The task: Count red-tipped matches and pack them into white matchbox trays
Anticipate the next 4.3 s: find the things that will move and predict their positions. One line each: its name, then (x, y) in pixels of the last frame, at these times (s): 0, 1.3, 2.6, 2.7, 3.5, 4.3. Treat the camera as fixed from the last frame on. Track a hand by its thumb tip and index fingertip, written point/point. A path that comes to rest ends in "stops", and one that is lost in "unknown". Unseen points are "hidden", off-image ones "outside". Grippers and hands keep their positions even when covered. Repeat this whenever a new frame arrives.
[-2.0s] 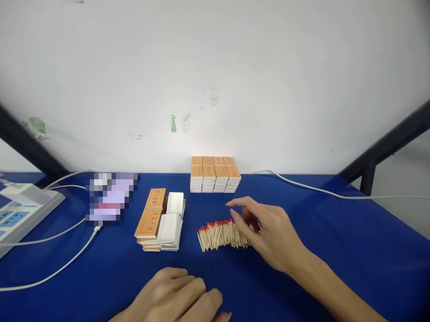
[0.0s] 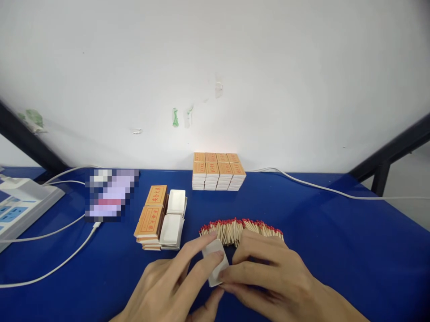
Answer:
white matchbox tray: (216, 262) (225, 291) (223, 293) (222, 294) (224, 309) (225, 306)
left hand: (210, 277)/(219, 253) (220, 301)/(220, 259) (205, 297)/(228, 263) (207, 297)/(229, 264) outside/(232, 275) (209, 285)/(205, 246)
right hand: (229, 280)/(220, 284) (219, 282)/(233, 285) (218, 286)/(236, 294) (221, 283)/(240, 292) (236, 244)/(223, 239) (234, 245)/(217, 231)

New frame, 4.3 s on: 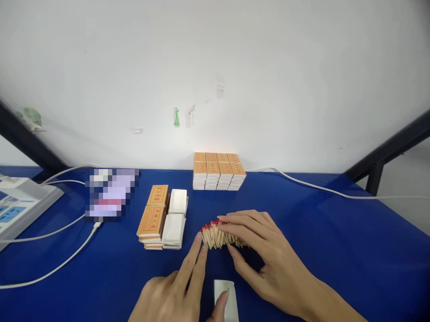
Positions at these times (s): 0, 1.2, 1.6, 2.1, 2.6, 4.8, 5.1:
white matchbox tray: (226, 301) (226, 301) (226, 301) (226, 301) (226, 301) hidden (217, 302)
large pile of red-tipped matches: (234, 235) (246, 233) (246, 232) (248, 232) stops
left hand: (211, 283)/(206, 245) (223, 285)/(209, 240) (223, 283)/(209, 237) (225, 283)/(211, 235) (233, 285)/(216, 234) unknown
right hand: (235, 244)/(218, 230) (227, 249)/(206, 231) (227, 249)/(208, 232) (233, 241)/(213, 222) (232, 243)/(211, 223) stops

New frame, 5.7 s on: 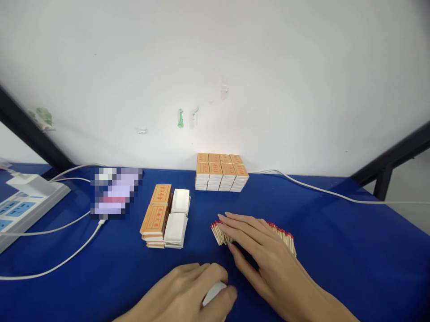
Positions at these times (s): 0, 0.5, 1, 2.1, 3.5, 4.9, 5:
white matchbox tray: (215, 295) (213, 304) (216, 295) stops
left hand: (233, 309)/(231, 293) (230, 309)/(214, 285) (224, 304)/(222, 278) (236, 305)/(219, 277) (221, 288)/(211, 257) (215, 291)/(210, 260) (216, 289)/(210, 260)
right hand: (236, 243)/(214, 224) (236, 245)/(215, 225) (231, 258)/(209, 240) (229, 258)/(208, 239) (229, 254)/(204, 237) (231, 247)/(210, 233) (232, 248)/(210, 233)

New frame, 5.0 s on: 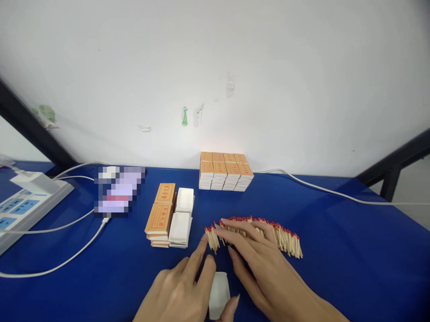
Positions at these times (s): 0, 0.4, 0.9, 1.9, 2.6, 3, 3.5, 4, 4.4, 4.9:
right hand: (237, 247)/(215, 232) (240, 247)/(216, 232) (239, 249)/(216, 234) (241, 244)/(218, 231) (240, 248)/(216, 234) (239, 247)/(216, 233) (242, 241)/(218, 223) stops

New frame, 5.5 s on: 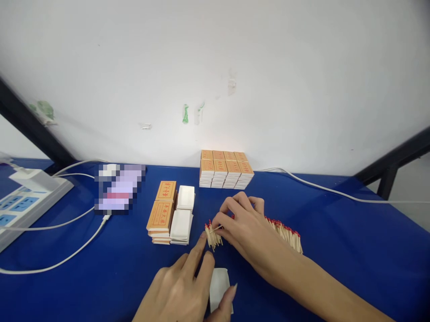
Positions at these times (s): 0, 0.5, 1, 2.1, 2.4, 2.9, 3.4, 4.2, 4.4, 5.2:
right hand: (221, 226)/(220, 231) (226, 214)/(225, 217) (229, 222)/(224, 225) (232, 228)/(210, 211) (235, 227)/(211, 211) (238, 222)/(215, 209) (241, 219)/(218, 205) (237, 224)/(217, 211) stops

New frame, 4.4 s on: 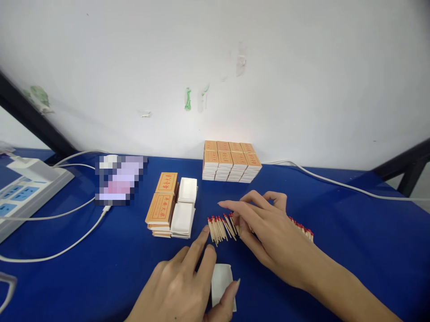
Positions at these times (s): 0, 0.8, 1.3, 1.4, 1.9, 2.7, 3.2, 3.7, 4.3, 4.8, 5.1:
large pile of red-tipped matches: (286, 227) (289, 228) (279, 227) (279, 227) (279, 227) (279, 227) (279, 227) (279, 227) (279, 227) (279, 227) (267, 225)
left hand: (229, 274)/(216, 251) (229, 275)/(217, 252) (228, 275)/(217, 252) (228, 275)/(217, 252) (229, 275)/(218, 251) (229, 274)/(220, 251) (228, 275)/(222, 248) (228, 274)/(222, 245) (228, 276)/(223, 244) (229, 276)/(222, 239) (229, 274)/(220, 238)
right hand: (240, 218)/(220, 204) (241, 219)/(220, 205) (232, 234)/(219, 208) (229, 244)/(218, 210) (228, 230)/(216, 211) (239, 214)/(224, 209) (242, 216)/(227, 215) (231, 230)/(229, 215) (226, 233)/(225, 217) (234, 228)/(233, 224) (241, 223)/(237, 223)

